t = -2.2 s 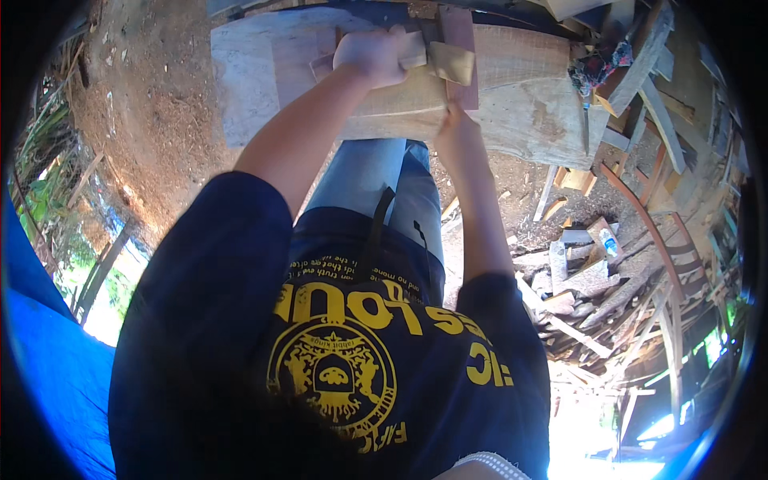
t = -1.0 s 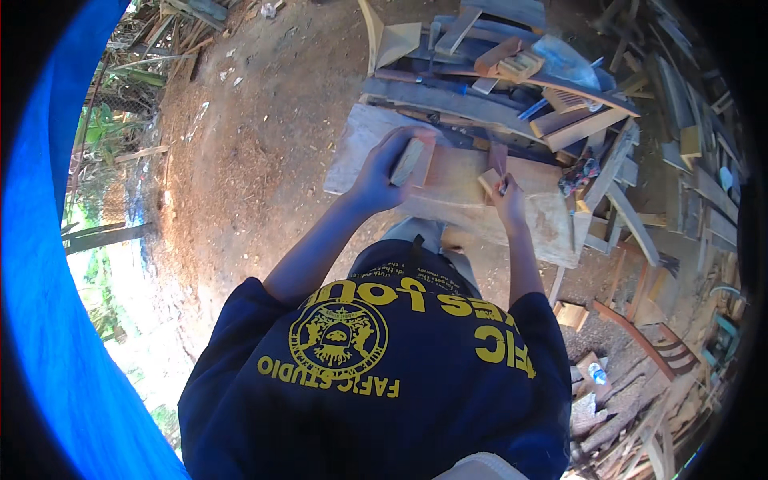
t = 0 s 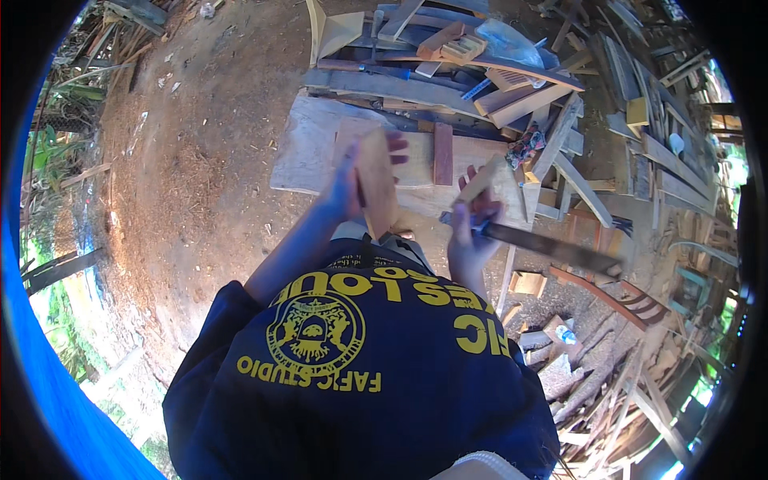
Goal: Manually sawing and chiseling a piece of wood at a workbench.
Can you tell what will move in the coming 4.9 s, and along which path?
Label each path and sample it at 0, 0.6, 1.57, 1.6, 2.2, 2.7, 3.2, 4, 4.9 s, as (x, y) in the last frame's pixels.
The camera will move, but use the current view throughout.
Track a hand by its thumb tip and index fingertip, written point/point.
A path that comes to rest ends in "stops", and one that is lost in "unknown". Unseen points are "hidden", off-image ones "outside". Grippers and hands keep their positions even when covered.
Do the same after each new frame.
long pale wooden piece: (376, 182) (387, 174) (371, 157) (370, 158) (369, 155) (417, 67) stops
small pale wooden offcut: (480, 181) (449, 156) (384, 124) (383, 121) (369, 127) (390, 62) stops
narrow saw with wrapped handle: (534, 242) (504, 181) (440, 134) (445, 131) (453, 172) (494, 201) (450, 120) (450, 99) (450, 99)
notched wooden workpiece: (463, 49) (463, 49) (463, 49) (463, 49) (463, 49) (463, 49) (463, 49) (441, 128) (408, 162)
left hand: (356, 134)/(399, 134) (364, 110)/(423, 129) (369, 102)/(407, 124) (365, 102)/(403, 124) (374, 128)/(380, 129) (395, 65)/(391, 71) (363, 132)/(350, 120) (368, 135)/(356, 127) (366, 159)/(340, 125)
right hand: (450, 201)/(463, 203) (438, 172)/(452, 185) (387, 155)/(399, 168) (386, 152)/(398, 166) (399, 159)/(407, 154) (453, 193)/(458, 196) (442, 127)/(460, 130) (450, 154)/(454, 147) (433, 185)/(454, 171)

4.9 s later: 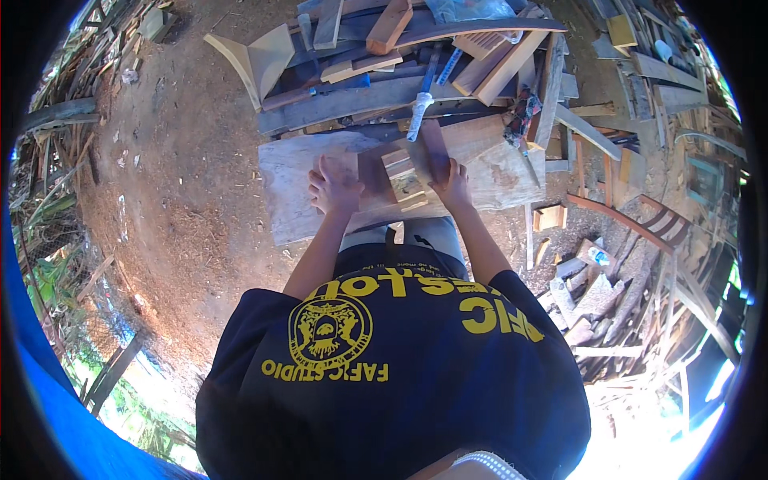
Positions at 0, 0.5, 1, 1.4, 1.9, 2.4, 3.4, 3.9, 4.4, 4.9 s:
reddish-brown wooden block: (434, 150) (411, 186) (293, 187) (279, 187) (276, 192) (285, 195) stops
wooden-handled chisel: (527, 160) (527, 160) (527, 160) (527, 160) (532, 162) (502, 189) (443, 180) (438, 185) (489, 198) (277, 274)
left hand: (358, 184)/(317, 159) (306, 190)/(271, 177) (282, 177)/(278, 173) (281, 189)/(260, 174) (272, 197)/(261, 191) (353, 182)/(345, 167) outside outside outside (308, 257)/(298, 262)
right hand: (434, 182)/(452, 159) (415, 224)/(430, 199) (387, 196)/(387, 181) (511, 180)/(515, 175) (523, 167)/(533, 162) (494, 223)/(494, 220) (448, 215)/(451, 210) (446, 200)/(445, 211) (448, 211)/(444, 211) (316, 247)/(303, 235)

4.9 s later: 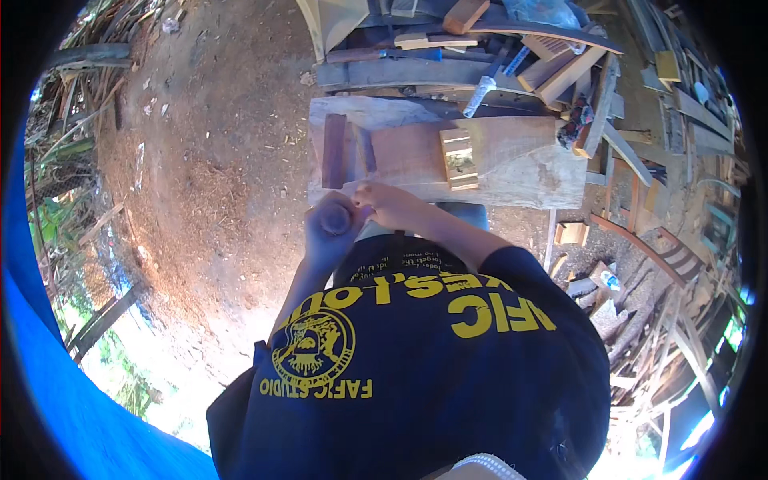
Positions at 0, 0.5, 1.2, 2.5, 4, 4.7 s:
reddish-brown wooden block: (334, 151) (354, 147) (515, 212) (535, 193) (567, 219) (644, 224)
notched wooden workpiece: (458, 158) (458, 158) (460, 157) (481, 152) (487, 158) (487, 158)
wooden-handled chisel: (335, 218) (292, 256) (372, 170) (459, 158) (543, 191) (548, 180)
left hand: (362, 211)/(352, 214) (312, 252)/(297, 249) (426, 181)/(432, 163) (465, 169)/(440, 150) (556, 205)/(554, 194) (558, 192)/(555, 182)
right hand: (362, 208)/(349, 193) (339, 175)/(340, 151) (503, 226)/(520, 216) (539, 212)/(539, 205) (559, 238)/(560, 227) (634, 243)/(622, 229)

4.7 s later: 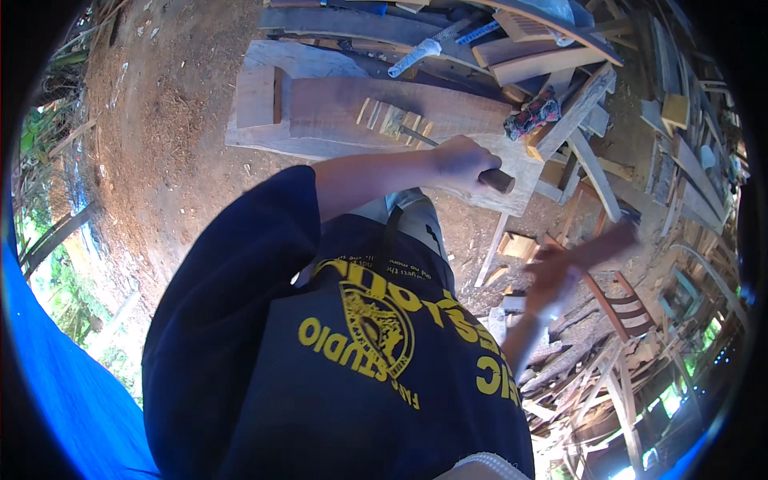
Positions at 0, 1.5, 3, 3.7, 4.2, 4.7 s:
reddish-brown wooden block: (588, 254) (600, 251) (605, 242) (540, 213) (475, 197) (505, 208)
wooden-handled chisel: (462, 161) (462, 158) (453, 153) (448, 151) (336, 57) (369, 106)
left hand: (485, 184)/(484, 172) (486, 180)/(484, 170) (479, 174)/(475, 164) (476, 170)/(474, 159) (354, 80)/(339, 75) (379, 129)/(360, 101)
right hand: (568, 274)/(558, 252) (571, 255)/(571, 249) (570, 239)/(569, 238) (522, 229)/(522, 224) (468, 208)/(466, 208) (493, 217)/(493, 218)

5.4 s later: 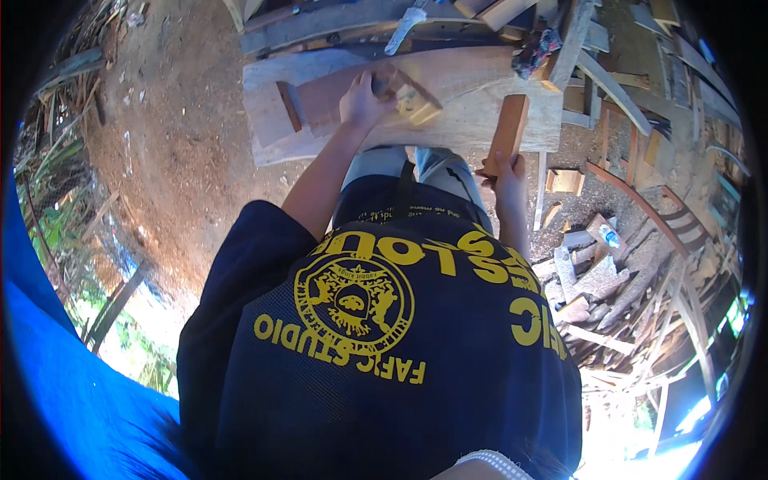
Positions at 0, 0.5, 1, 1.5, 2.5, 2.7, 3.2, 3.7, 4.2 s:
reddish-brown wooden block: (506, 136) (434, 108) (453, 110) (437, 120) (492, 148) (482, 152) (486, 154) (483, 153) (495, 139)
notched wooden workpiece: (410, 96) (391, 102) (395, 101) (402, 99) (400, 106) stops
wooden-handled chisel: (380, 84) (356, 89) (363, 80) (386, 73) (363, 66) (367, 67) (401, 68) (404, 67) (412, 68)
left hand: (394, 98)/(371, 73) (372, 103)/(358, 80) (380, 89)/(360, 79) (401, 85)/(382, 70) (391, 61)/(383, 66) (399, 70)/(388, 73) (424, 79)/(412, 78) (425, 77)/(413, 76) (432, 79)/(421, 76)
right hand: (497, 151)/(498, 154) (434, 117)/(432, 117) (446, 125)/(443, 120) (436, 136)/(432, 129) (493, 160)/(482, 154) (483, 164)/(477, 158) (484, 167)/(480, 162) (482, 167)/(477, 162) (492, 154)/(484, 146)

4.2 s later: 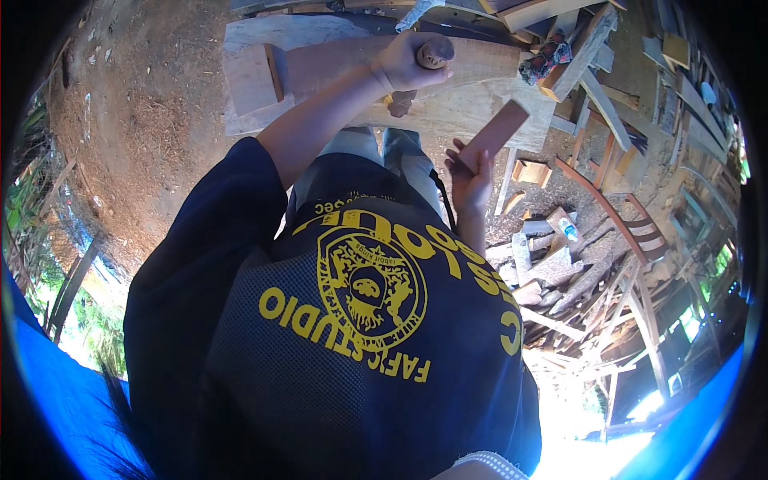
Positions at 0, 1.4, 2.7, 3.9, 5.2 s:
reddish-brown wooden block: (491, 137) (605, 202) (608, 216) (624, 272) (510, 122)
wooden-handled chisel: (430, 55) (451, 111) (453, 116) (455, 104) (448, 103)
left hand: (449, 70)/(438, 65) (482, 141)/(478, 125) (478, 144)/(476, 128) (488, 129)/(483, 113) (481, 125)/(474, 108)
right hand: (486, 152)/(478, 141) (563, 204)/(595, 189) (559, 220)/(602, 197) (536, 211)/(572, 190) (512, 160)/(540, 158)

